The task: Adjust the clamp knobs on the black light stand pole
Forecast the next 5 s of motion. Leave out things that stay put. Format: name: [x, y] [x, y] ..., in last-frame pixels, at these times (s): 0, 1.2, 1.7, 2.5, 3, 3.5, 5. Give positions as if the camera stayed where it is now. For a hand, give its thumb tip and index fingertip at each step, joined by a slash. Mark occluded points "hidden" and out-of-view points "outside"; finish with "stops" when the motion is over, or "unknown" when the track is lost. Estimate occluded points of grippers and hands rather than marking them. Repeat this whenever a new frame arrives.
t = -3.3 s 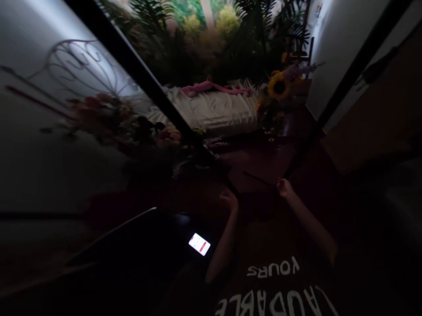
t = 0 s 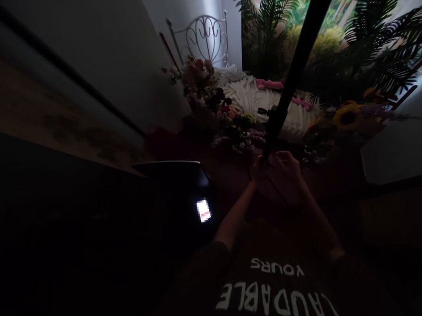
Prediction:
black light stand pole: [389, 187] [389, 187] [389, 187] [389, 187] outside outside outside
right hand: [275, 157]/[276, 153] [270, 169]/[272, 164] [273, 164]/[268, 171] [329, 216]/[323, 216] [350, 206]/[345, 206] [346, 207]/[346, 206] unknown

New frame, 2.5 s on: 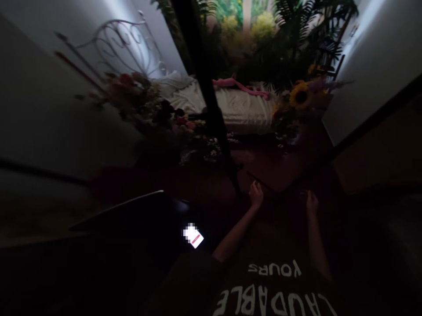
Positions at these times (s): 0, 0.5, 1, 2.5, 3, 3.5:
black light stand pole: [356, 134] [368, 115] [364, 114] [361, 114] [360, 114] [364, 118]
left hand: [259, 183]/[257, 180] [314, 173]/[314, 164] [315, 172]/[313, 169] [337, 151]/[334, 146] [340, 153]/[336, 146] [296, 176]/[297, 176]
right hand: [309, 190]/[305, 192] [321, 175]/[319, 176] [319, 177]/[319, 176] unknown

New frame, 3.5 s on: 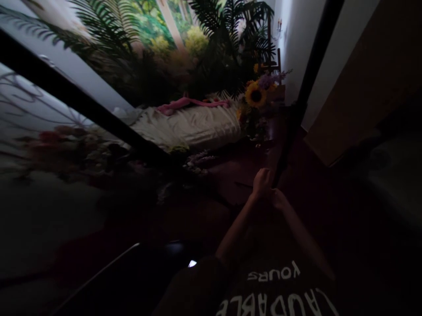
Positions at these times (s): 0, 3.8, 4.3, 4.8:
black light stand pole: [302, 101] [291, 135] stops
black light stand pole: [122, 132] [144, 131] [156, 128] [145, 132]
right hand: [270, 190]/[270, 189] [213, 184]/[214, 171] [213, 178]/[215, 181] [229, 179]/[228, 181]

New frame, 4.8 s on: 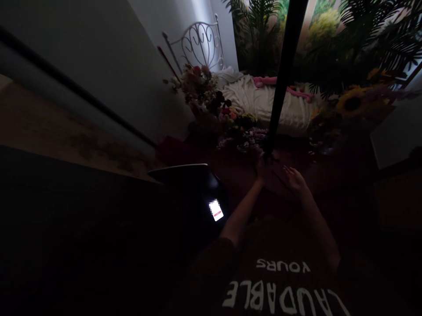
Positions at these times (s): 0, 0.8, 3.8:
black light stand pole: [396, 167] outside outside
black light stand pole: [271, 93] [258, 93] [258, 93]

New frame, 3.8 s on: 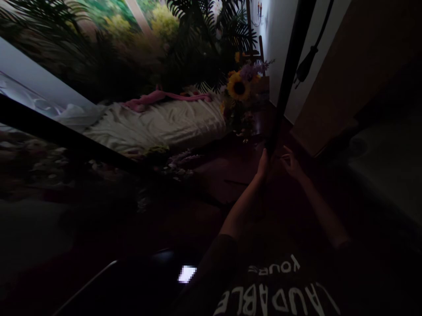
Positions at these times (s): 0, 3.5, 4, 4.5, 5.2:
black light stand pole: [285, 92] [269, 132] stops
black light stand pole: [86, 146] [110, 129] [107, 125] [104, 131] [112, 129]
right hand: [281, 160]/[283, 147] [172, 189]/[185, 187] [124, 170]/[147, 169] [182, 192]/[180, 183] [197, 179]/[200, 180]

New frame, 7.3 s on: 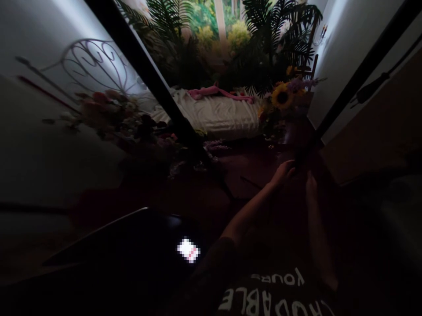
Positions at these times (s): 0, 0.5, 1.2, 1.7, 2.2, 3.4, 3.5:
black light stand pole: [336, 110] [328, 107] [327, 109] [332, 105] [330, 105] [326, 107] [326, 107]
right hand: [309, 171]/[302, 174] [304, 171]/[303, 172] [300, 165]/[302, 161] [305, 141]/[305, 139] unknown

